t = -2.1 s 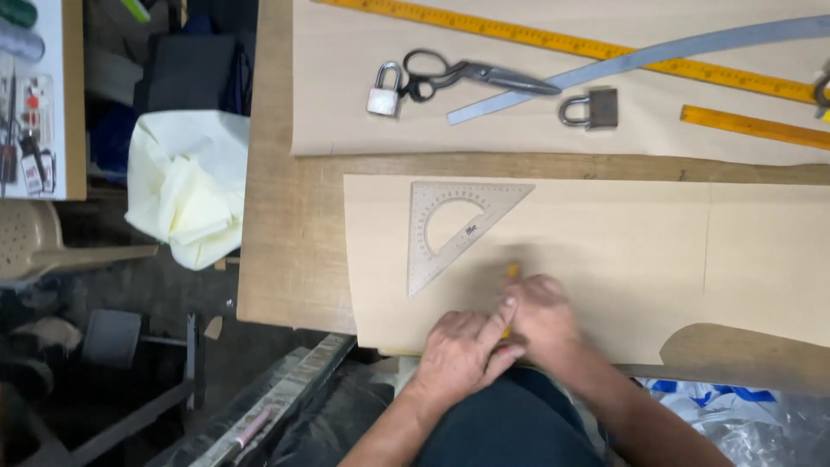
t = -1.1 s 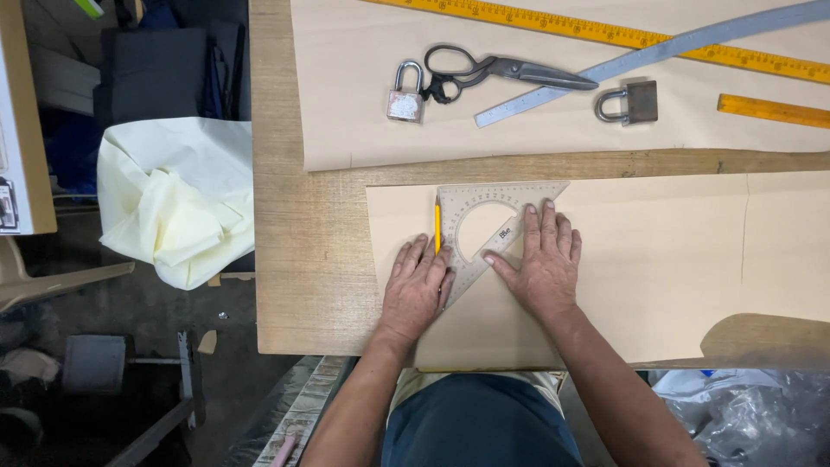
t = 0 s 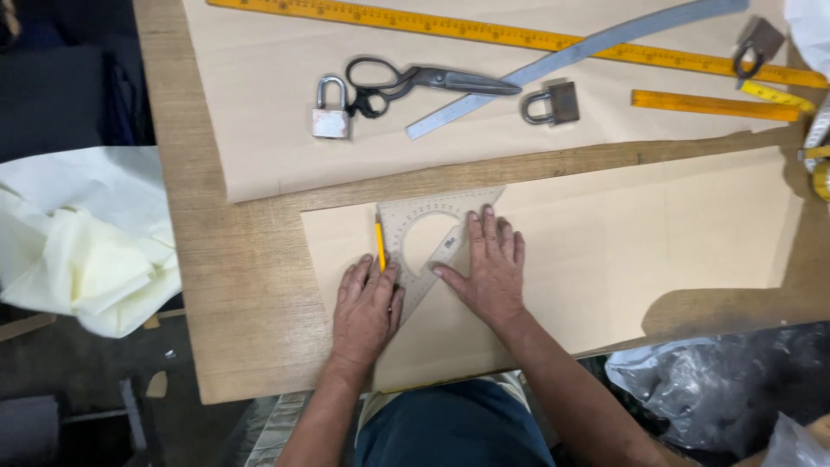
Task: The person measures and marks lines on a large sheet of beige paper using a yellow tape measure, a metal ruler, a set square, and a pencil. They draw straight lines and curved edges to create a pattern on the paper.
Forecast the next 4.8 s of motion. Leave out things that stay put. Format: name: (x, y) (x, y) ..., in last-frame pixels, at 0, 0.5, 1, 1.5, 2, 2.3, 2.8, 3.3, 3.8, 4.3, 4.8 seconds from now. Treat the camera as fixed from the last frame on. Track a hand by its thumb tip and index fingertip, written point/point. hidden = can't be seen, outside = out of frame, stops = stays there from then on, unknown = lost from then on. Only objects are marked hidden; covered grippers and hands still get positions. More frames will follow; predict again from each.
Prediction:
yellow pencil: (380, 243) (379, 245) (379, 245) (368, 254) (376, 262) (369, 326) (371, 260) (370, 260) (370, 261) (381, 330) (407, 317)
clear plastic set square: (427, 236) (421, 241) (423, 238) (424, 241) (425, 241) (430, 246) (459, 230) (466, 271) (465, 277) stops
cut beige paper pattern piece: (568, 263) (568, 263) (568, 263) (568, 263) (568, 263) (568, 263) (598, 234) (603, 234) stops
left hand: (402, 289)/(394, 262) (399, 289)/(391, 263) (400, 289)/(392, 264) (373, 280)/(368, 250) (378, 297)/(376, 273) (373, 385)/(368, 351) (386, 295)/(382, 275) (387, 294)/(382, 274) (389, 296)/(384, 274) (392, 374)/(382, 342) (413, 358)/(407, 327)
right hand: (433, 273)/(473, 214) (434, 274)/(471, 217) (429, 279)/(471, 214) (429, 280)/(472, 216) (429, 279)/(471, 219) (433, 281)/(472, 220) (456, 266)/(503, 206) (463, 303)/(515, 242) (460, 309)/(511, 246) stops

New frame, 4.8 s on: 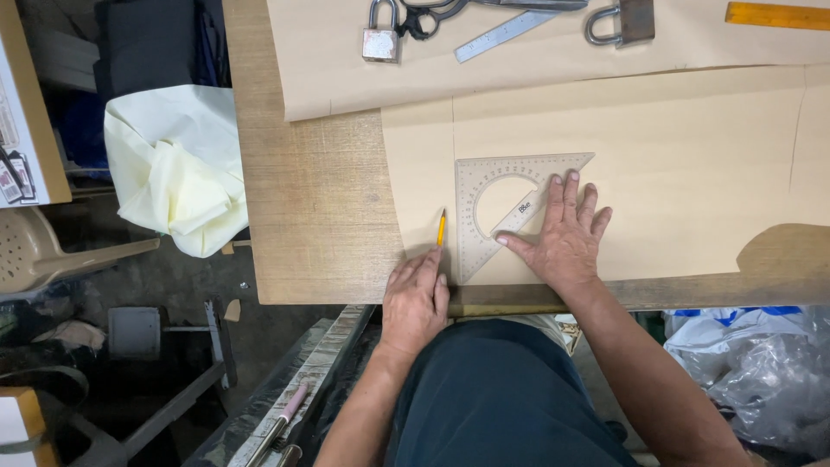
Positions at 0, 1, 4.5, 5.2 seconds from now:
yellow pencil: (440, 236) (446, 223) outside (724, 223)
clear plastic set square: (503, 201) (504, 199) (652, 203) (654, 220)
left hand: (442, 276)/(439, 247) (444, 265)/(444, 235) (676, 252)/(673, 220) (660, 264)/(660, 233)
right hand: (499, 239)/(556, 182) (499, 239)/(555, 180) outside (758, 234)/(732, 217)

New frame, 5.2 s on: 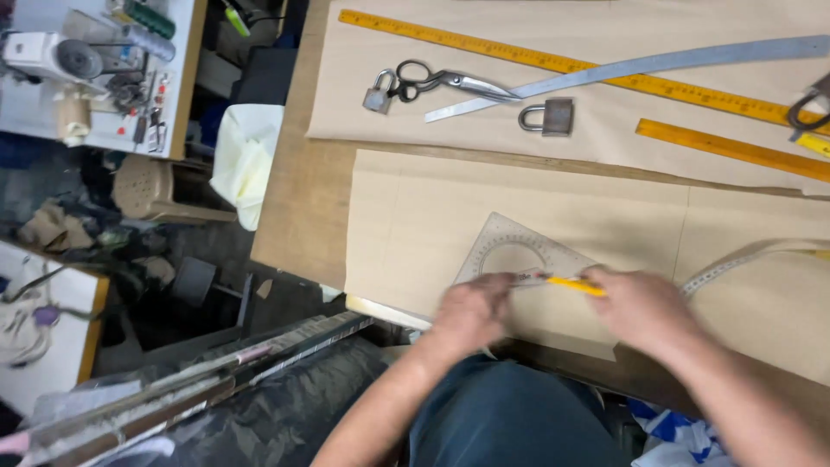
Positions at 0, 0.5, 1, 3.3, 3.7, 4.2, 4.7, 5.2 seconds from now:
yellow pencil: (572, 284) (496, 292) (427, 281) (777, 319) (785, 320) (634, 309) (550, 296) (490, 287)
clear plastic set square: (511, 263) (514, 261) (637, 245) stops
yellow and white tape measure: (726, 269) (616, 288) (569, 285) (714, 274) (714, 274) (710, 276) (665, 264) (689, 263)
cut beige paper pattern piece: (590, 266) (590, 266) (517, 243) (615, 223) (615, 223) (615, 223) (615, 223) (592, 247)
left hand: (505, 300)/(517, 277) (400, 272)/(404, 260) (363, 267)/(364, 242) unknown
right hand: (592, 298)/(585, 283) (507, 305)/(515, 287) (416, 287)/(417, 306) (772, 299)/(818, 285) (784, 303)/(826, 284) (621, 308)/(638, 302) (538, 322)/(543, 322) (486, 304)/(507, 292)

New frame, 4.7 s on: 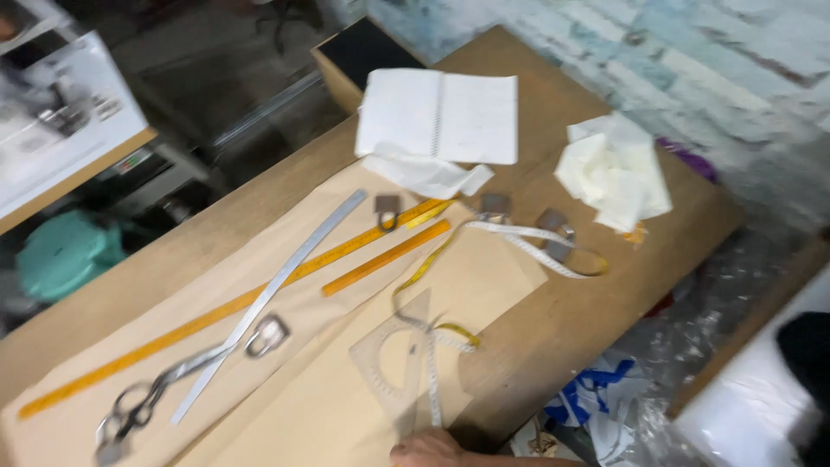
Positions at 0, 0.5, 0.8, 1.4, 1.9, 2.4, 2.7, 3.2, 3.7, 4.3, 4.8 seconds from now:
yellow pencil: (377, 450) outside outside outside outside outside outside outside outside outside outside
yellow and white tape measure: (437, 331) (431, 331) (424, 351) (391, 400) (390, 404) (398, 404) (394, 409) (393, 408) (384, 418) (396, 409) (396, 409)
cut beige paper pattern piece: (357, 396) (375, 379) (351, 395) (306, 430) (299, 444) stops
left hand: (331, 435)/(306, 429) outside outside outside outside outside outside outside stops
right hand: outside/(405, 463) outside outside outside outside outside outside outside outside outside outside

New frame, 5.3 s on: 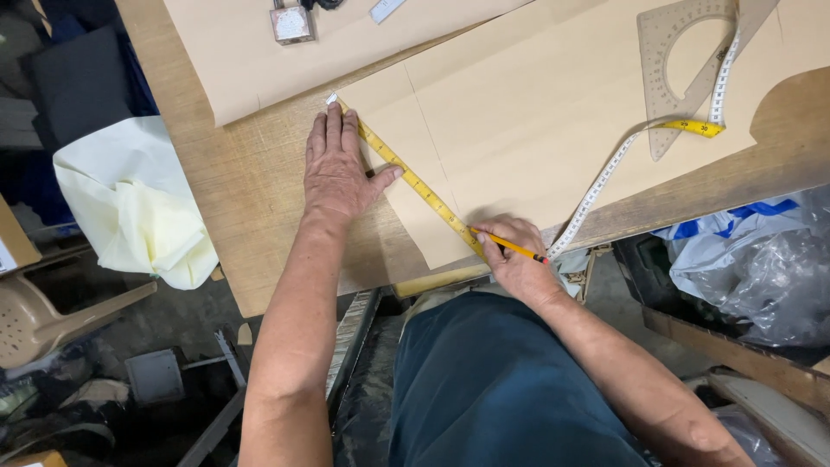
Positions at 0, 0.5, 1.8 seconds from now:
yellow pencil: (507, 244) (527, 260) (557, 237)
cut beige paper pattern piece: (619, 99) (619, 99) (678, 80)
right hand: (481, 232)/(473, 226) (498, 231)/(490, 224) (527, 235)/(542, 195)

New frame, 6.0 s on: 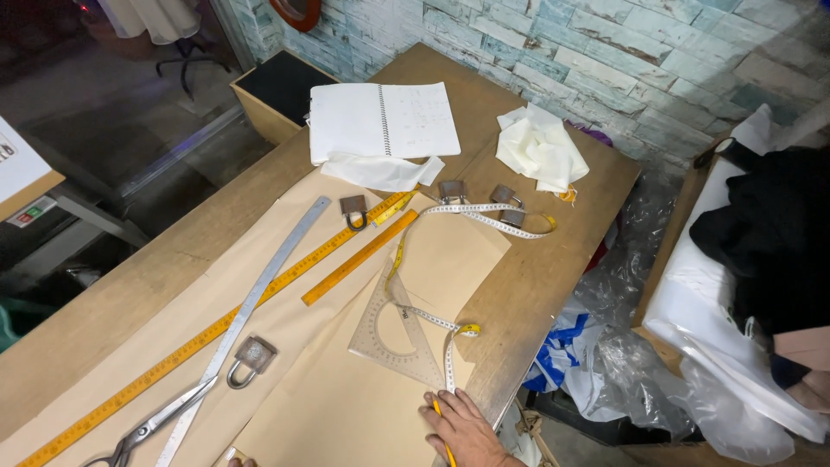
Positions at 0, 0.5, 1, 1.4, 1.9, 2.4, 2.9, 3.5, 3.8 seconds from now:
yellow pencil: (444, 432) (411, 441) outside outside outside outside outside outside outside
yellow and white tape measure: (456, 328) (458, 331) (458, 338) (442, 348) (427, 366) (425, 375) stops
right hand: (429, 438)/(422, 410) outside/(394, 432) outside outside outside outside outside outside outside

